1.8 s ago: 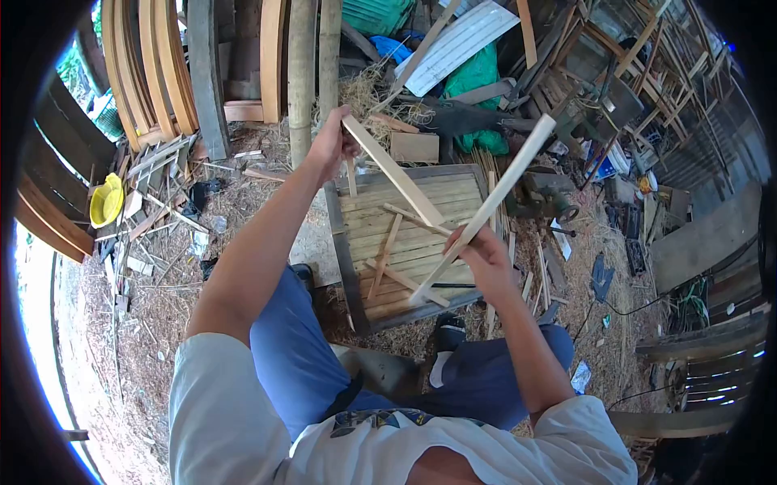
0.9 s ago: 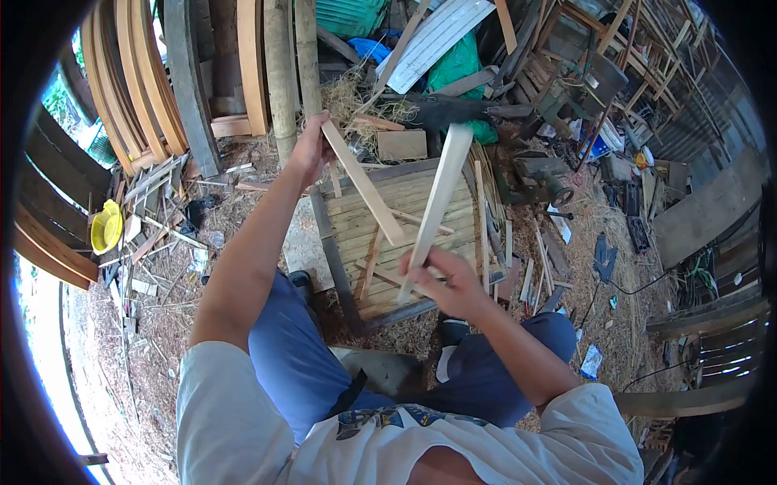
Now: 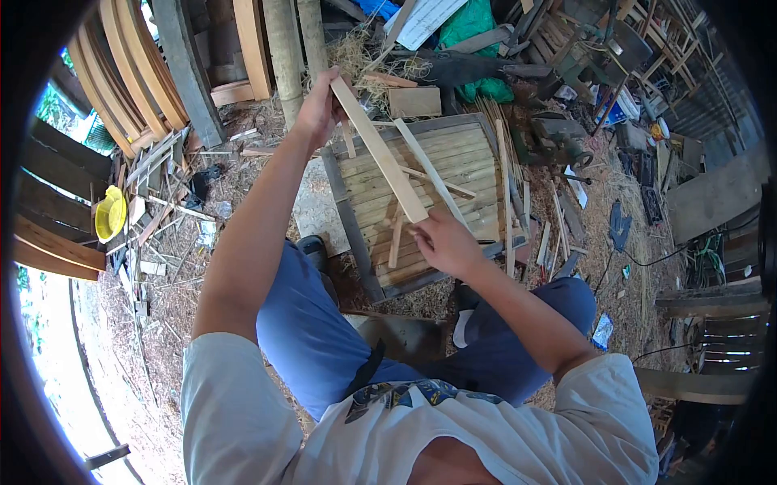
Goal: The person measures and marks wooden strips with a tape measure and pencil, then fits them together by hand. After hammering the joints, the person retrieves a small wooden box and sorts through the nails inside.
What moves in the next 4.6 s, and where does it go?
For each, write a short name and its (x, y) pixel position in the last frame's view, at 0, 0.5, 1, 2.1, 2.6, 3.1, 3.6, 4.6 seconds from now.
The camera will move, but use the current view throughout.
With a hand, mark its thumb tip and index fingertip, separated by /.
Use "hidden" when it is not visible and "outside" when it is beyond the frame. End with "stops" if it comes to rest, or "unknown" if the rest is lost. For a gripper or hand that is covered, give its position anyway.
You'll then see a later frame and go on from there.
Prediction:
wide flat wooden strip: (379, 150) (373, 145) (375, 156) (389, 176) (393, 178) (399, 178) (400, 186) (403, 192)
pale flat wooden strip: (435, 179) (447, 199) stops
short wooden strip: (396, 239) (482, 176) (438, 234) (429, 268) (435, 270) (447, 268) (444, 278) (445, 283)
narrow wooden strip: (410, 229) (473, 173) (479, 202) stops
left hand: (335, 67)/(339, 92) (336, 64)/(338, 91) (348, 66)/(346, 94) (358, 73)/(353, 101) (359, 76)/(355, 103) (358, 77)/(356, 105) (361, 81)/(359, 108) (368, 82)/(363, 111)
right hand: (416, 241)/(420, 231) (473, 194)/(471, 194) (424, 249)/(429, 237) (416, 272)/(423, 259) (421, 272)/(427, 261) (432, 270)/(436, 257) (430, 281)/(437, 266) (434, 283)/(436, 270)

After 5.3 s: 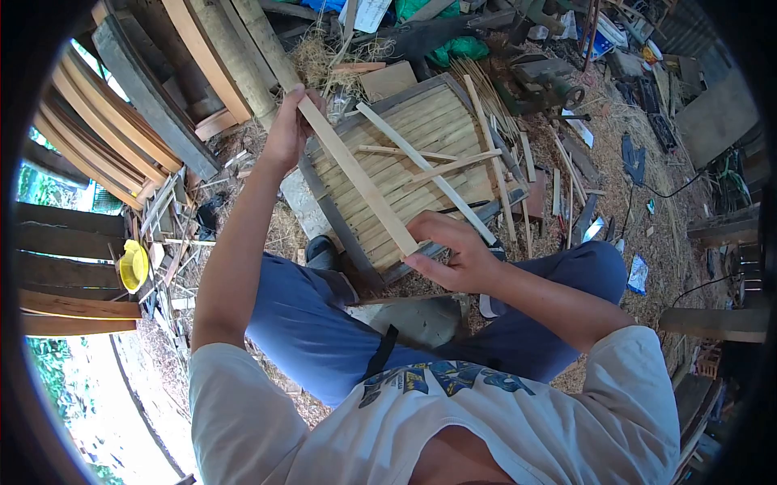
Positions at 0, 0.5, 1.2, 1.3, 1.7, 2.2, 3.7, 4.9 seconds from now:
pale flat wooden strip: (429, 171) (429, 171) (429, 171) (429, 171) (429, 171) (423, 166) (485, 186) (481, 199)
right hand: (410, 262)/(408, 247) (412, 263)/(409, 247) (423, 257)/(410, 235) (426, 256)/(410, 234) (417, 261)/(408, 209) (450, 203)/(450, 179) (517, 171)/(510, 165) (513, 181)/(505, 176)

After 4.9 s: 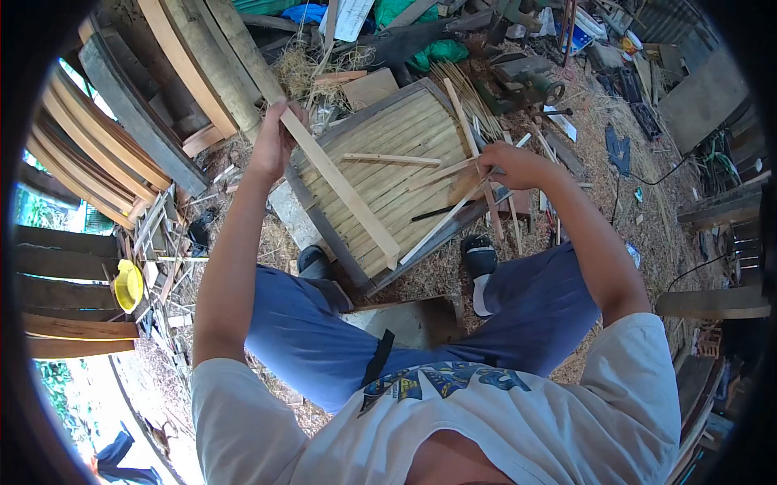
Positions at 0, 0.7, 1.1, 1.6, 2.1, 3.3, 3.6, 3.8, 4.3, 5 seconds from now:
wide flat wooden strip: (340, 182) (341, 180) (341, 177) (338, 171) (362, 127) (398, 97) (395, 91) (398, 108) (517, 188) (557, 225)
pale flat wooden strip: (466, 199) (437, 157) (431, 168) stops
short wooden strip: (392, 262) (392, 261) (394, 259) (393, 259) (416, 204) (446, 173) (443, 179) (449, 171) stops
short wooden strip: hidden hidden hidden hidden (302, 165) (330, 159) stops
pink and teal tape measure: hidden hidden hidden hidden hidden hidden hidden hidden (582, 257) (541, 267)
left hand: (282, 97)/(294, 124) (281, 99)/(293, 124) (281, 97)/(294, 121) (283, 97)/(296, 120) (282, 93)/(297, 110) (323, 89)/(336, 96) (327, 76)/(335, 65) (336, 72)/(338, 65) (531, 134)/(530, 123) (568, 207)/(571, 210)
right hand: (497, 179)/(488, 175) (474, 155)/(465, 142) (409, 278)/(380, 224) (403, 258)/(379, 232) (434, 179)/(418, 147) (463, 112)/(461, 114) (467, 112)/(460, 113) (500, 117)/(496, 118) (622, 173)/(615, 182) (538, 276)/(546, 261)

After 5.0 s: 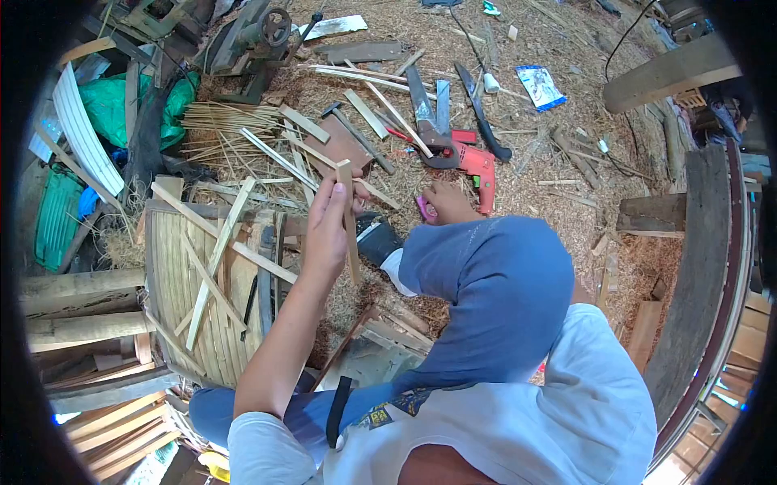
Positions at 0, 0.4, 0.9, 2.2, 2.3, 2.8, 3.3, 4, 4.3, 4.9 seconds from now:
wide flat wooden strip: (350, 222) (318, 232) (185, 400) (112, 370) (116, 368) (121, 370) (139, 354) (142, 350) stops
pink and teal tape measure: (426, 207) (428, 173) outside (225, 352) (228, 355) (206, 402) (220, 386) (213, 370) stops
left hand: (343, 184)/(358, 174) (300, 187)/(320, 168) (128, 361)/(162, 353) (81, 366)/(82, 348) (84, 366)/(83, 343) (88, 372)/(86, 343) (94, 359)/(94, 347) (95, 361)/(96, 352) (96, 363)/(97, 352) (100, 367)/(99, 355)
right hand: (432, 218)/(426, 195) (424, 186)/(422, 169) (187, 417)/(147, 331) (210, 327)/(223, 327) (213, 331)/(226, 332) (217, 332)/(235, 330) (219, 339)/(233, 338) (198, 342)/(222, 339) (196, 347)/(218, 339) (197, 346)/(216, 343)

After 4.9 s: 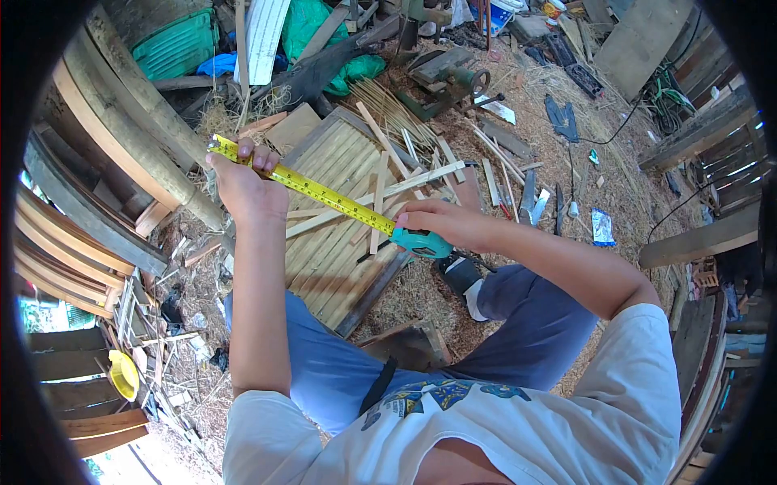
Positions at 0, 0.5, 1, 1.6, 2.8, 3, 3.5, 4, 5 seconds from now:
wide flat wooden strip: (295, 190) (294, 191) (289, 191) (304, 182) (425, 216) (476, 199) (491, 198) (491, 187) (491, 187)
pink and teal tape measure: (420, 241) (420, 242) (424, 244) (437, 226) (617, 181) (552, 244) (509, 254) stops
thin tan wooden stick: hidden hidden hidden hidden (505, 196) (505, 196) (505, 196) (505, 196) (508, 166)
left hand: (211, 153)/(235, 142) (208, 154)/(234, 146) (199, 156)/(224, 143) (230, 142)/(260, 131) (391, 151)/(380, 135) (472, 169)/(457, 153) (489, 213)/(481, 215) (472, 218)/(468, 215) (468, 213)/(467, 213)
right hand: (399, 219)/(393, 234) (402, 221)/(395, 236) (408, 227)/(401, 236) (422, 186)/(412, 204) (624, 160)/(611, 163) (545, 227)/(545, 231) (512, 237)/(518, 235) (510, 182)/(513, 179) (516, 173)/(515, 169)

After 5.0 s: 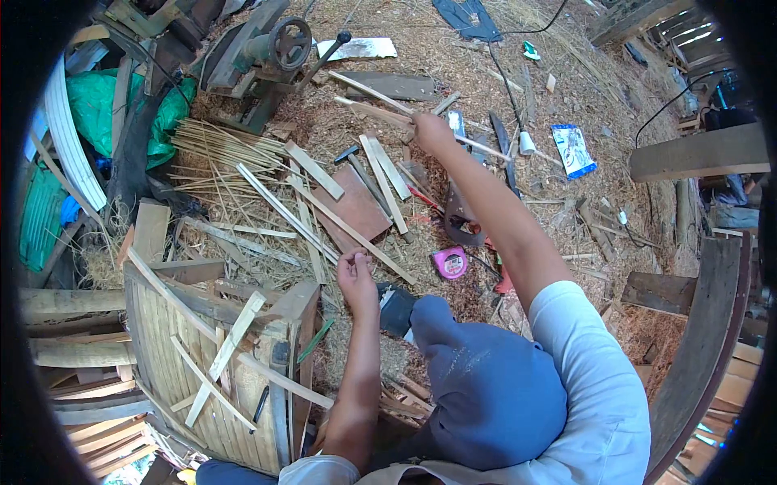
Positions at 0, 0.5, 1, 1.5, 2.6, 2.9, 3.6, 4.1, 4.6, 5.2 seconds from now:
thin tan wooden stick: (407, 121) (421, 102) (419, 147) (360, 169) (356, 181) (359, 181) (361, 185) (363, 175) (369, 175) (385, 172)
thin pale wooden stick: (395, 116) (395, 116) (395, 116) (402, 132) (395, 144) (395, 144) (391, 150) (411, 146) (424, 145) (417, 149)
long thin wooden stick: (415, 114) (414, 114) (391, 102) stops
left hand: (360, 253)/(360, 251) (360, 244)/(363, 241) (388, 231)/(386, 219) (383, 238)/(377, 229) (371, 246)/(364, 233) (375, 245)/(363, 231) (366, 250)/(362, 229) (367, 250)/(362, 230) (374, 236)/(369, 219) (368, 223)/(365, 212)
right hand: (420, 133)/(417, 126) (418, 109)/(421, 107) (413, 113)/(400, 113) (424, 149)/(424, 139) (428, 137)/(427, 130) (437, 140)/(435, 137) (394, 186)/(403, 179) (407, 182)/(405, 177) (416, 174)/(417, 167) (417, 202)/(418, 185)

